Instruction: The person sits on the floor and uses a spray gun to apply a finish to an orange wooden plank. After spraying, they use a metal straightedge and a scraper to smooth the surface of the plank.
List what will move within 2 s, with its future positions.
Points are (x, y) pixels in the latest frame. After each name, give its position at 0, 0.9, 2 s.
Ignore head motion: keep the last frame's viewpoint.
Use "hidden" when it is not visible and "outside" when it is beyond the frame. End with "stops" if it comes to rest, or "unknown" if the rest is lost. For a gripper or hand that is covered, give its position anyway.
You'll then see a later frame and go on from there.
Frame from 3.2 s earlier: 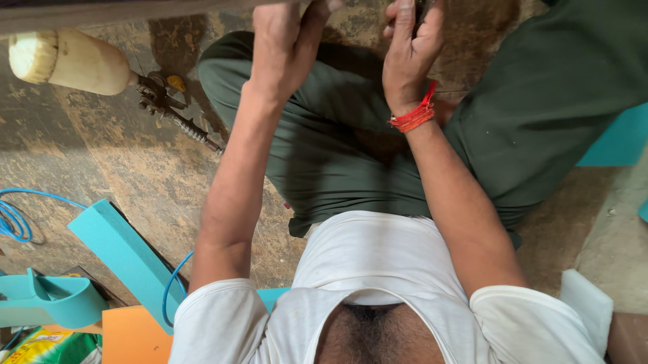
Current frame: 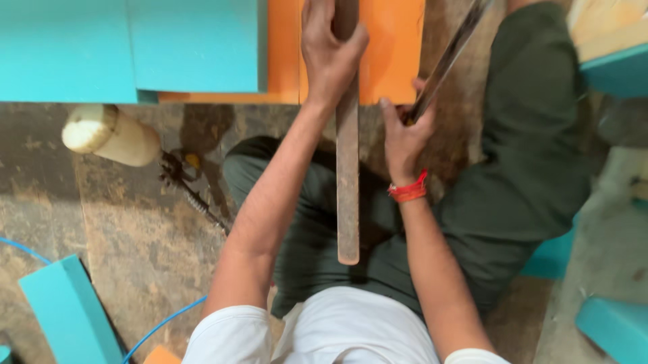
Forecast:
long metal straightedge: (347, 116) (350, 101) (348, 98)

